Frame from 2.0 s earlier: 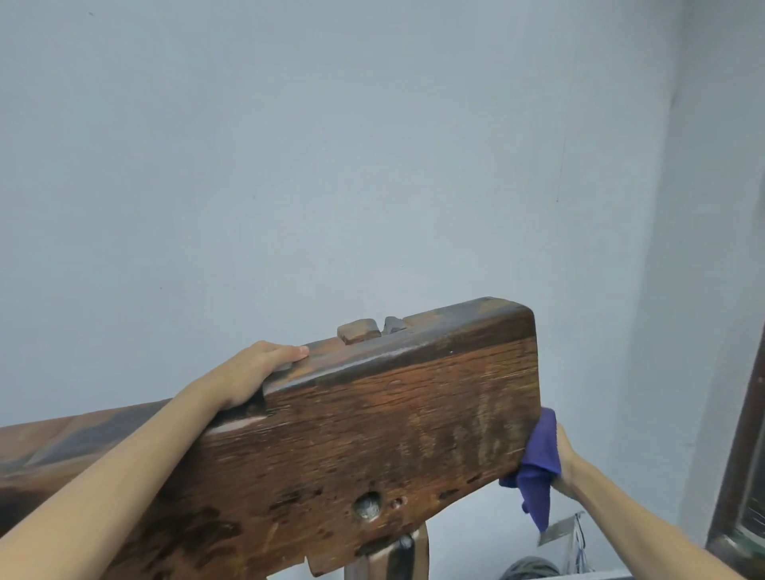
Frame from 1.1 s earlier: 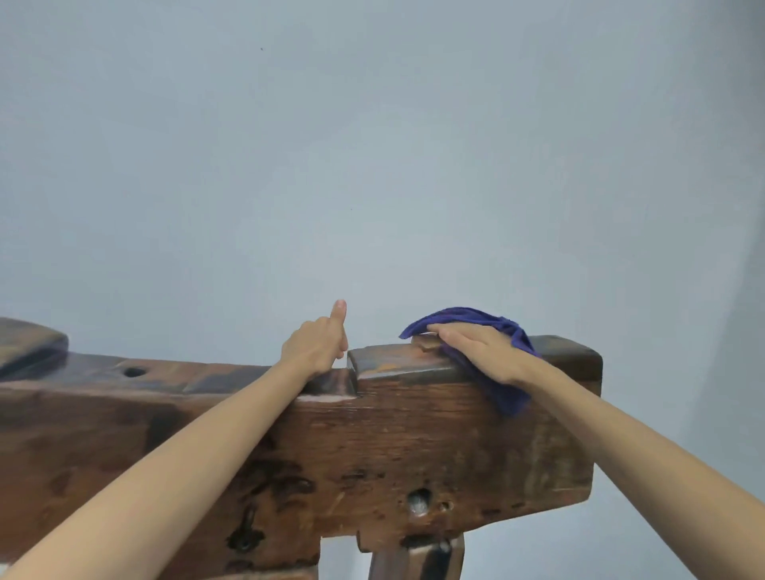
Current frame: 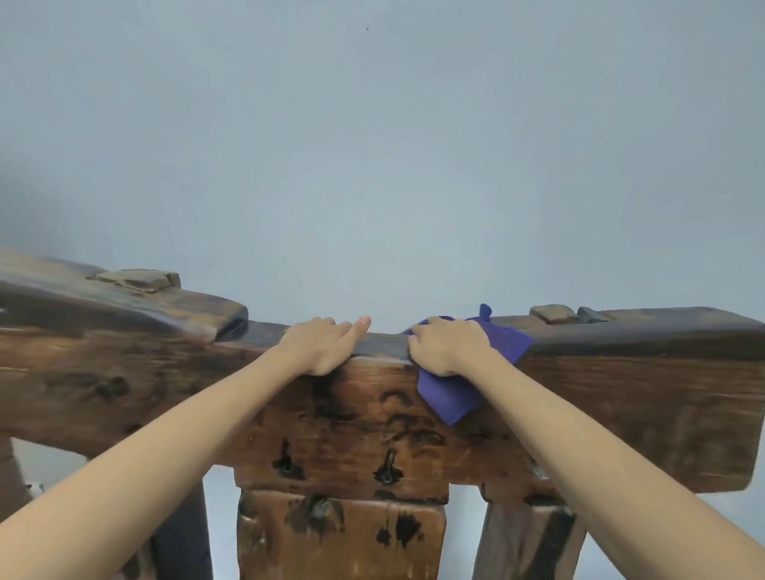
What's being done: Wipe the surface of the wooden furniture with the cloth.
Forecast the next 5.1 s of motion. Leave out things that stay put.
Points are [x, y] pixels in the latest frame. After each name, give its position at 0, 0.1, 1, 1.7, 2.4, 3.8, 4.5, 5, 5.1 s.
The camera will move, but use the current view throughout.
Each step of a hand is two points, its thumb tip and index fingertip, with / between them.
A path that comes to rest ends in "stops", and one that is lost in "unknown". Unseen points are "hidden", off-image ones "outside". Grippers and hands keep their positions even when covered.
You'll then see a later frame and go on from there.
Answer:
purple cloth: [464, 368] [452, 365] [226, 329] [72, 300] outside [1, 402] [268, 397] [559, 426] [579, 441]
left hand: [363, 321]/[354, 325] [353, 331]/[349, 330] [86, 302]/[102, 267] outside outside outside [170, 371]/[173, 312] [304, 411]/[276, 340] [309, 415]/[278, 342]
right hand: [416, 334]/[422, 336] [411, 331]/[425, 335] [246, 298]/[246, 267] [55, 247]/[35, 223] outside outside [290, 411]/[248, 396] [533, 441]/[552, 413] [532, 455]/[563, 437]

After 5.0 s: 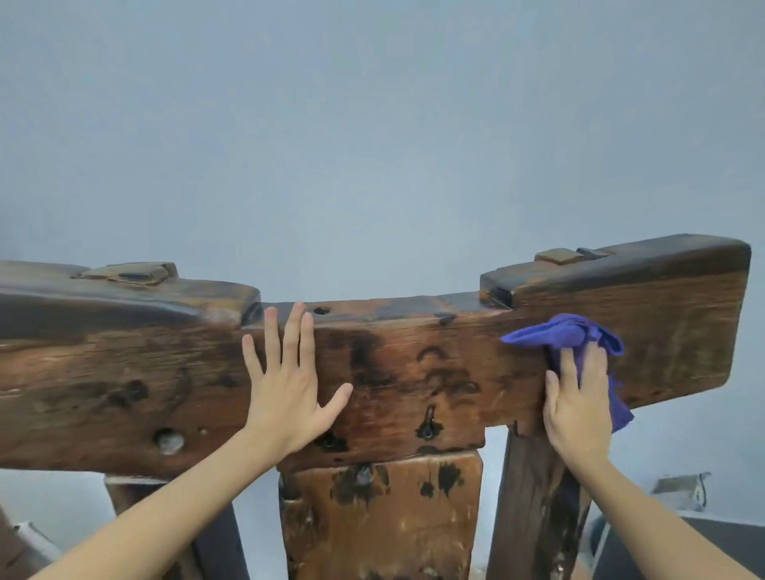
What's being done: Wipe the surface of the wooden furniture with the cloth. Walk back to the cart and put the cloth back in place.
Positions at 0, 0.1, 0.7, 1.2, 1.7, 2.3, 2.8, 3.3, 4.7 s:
purple cloth: [580, 356] [599, 366] [421, 448] [128, 454] [139, 452] [449, 436] [686, 371] [735, 270] hidden
left hand: [345, 383]/[302, 317] [351, 386]/[305, 319] [227, 382]/[245, 336] outside [32, 420]/[45, 354] [473, 362]/[479, 312] [525, 321]/[498, 301] [531, 322]/[499, 301] unknown
right hand: [558, 374]/[570, 347] [558, 387]/[582, 366] [367, 445]/[389, 425] [29, 485]/[72, 451] [155, 486]/[108, 472] [473, 453]/[460, 441] [668, 365]/[670, 360] [691, 270]/[699, 253] unknown

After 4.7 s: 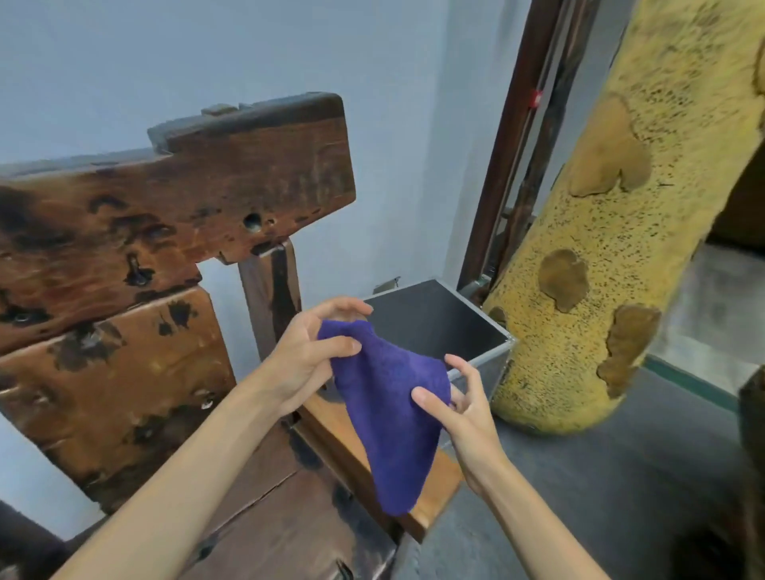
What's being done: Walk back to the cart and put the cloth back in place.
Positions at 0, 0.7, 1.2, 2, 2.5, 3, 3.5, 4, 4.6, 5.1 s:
purple cloth: [390, 407] [574, 424] [669, 403] [748, 328] outside outside outside outside outside outside
left hand: [362, 349]/[370, 314] [572, 366]/[616, 343] [632, 355]/[647, 346] [703, 318]/[685, 320] [760, 270]/[755, 274] outside outside outside outside outside
right hand: [412, 394]/[441, 359] [584, 424]/[595, 418] [714, 389]/[716, 382] outside outside outside outside outside outside outside

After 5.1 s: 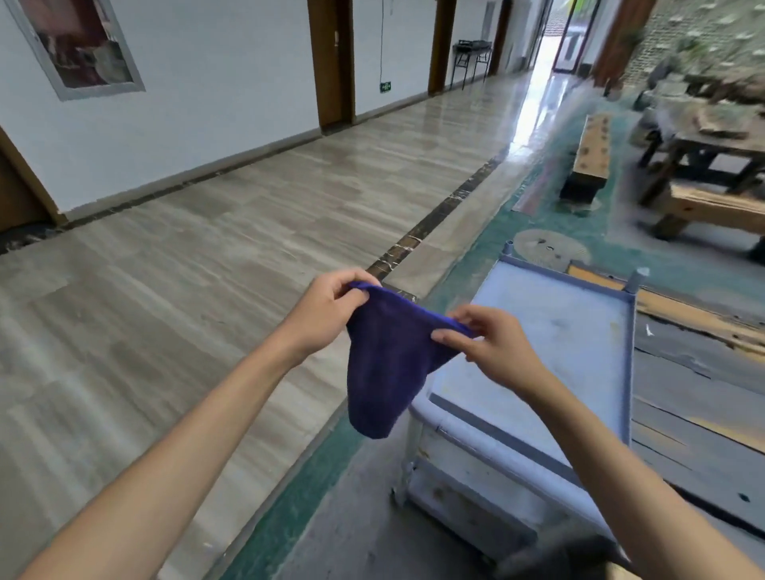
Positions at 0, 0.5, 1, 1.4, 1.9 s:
purple cloth: [390, 353] [454, 274] [489, 279] [534, 351] [568, 470]
left hand: [360, 296]/[379, 295] [437, 185]/[456, 179] [483, 218]/[502, 221] [554, 295]/[566, 308] [557, 482]/[559, 495]
right hand: [434, 333]/[444, 334] [547, 217]/[539, 210] [594, 242]/[583, 234] [663, 322]/[651, 314] [683, 521]/[660, 502]

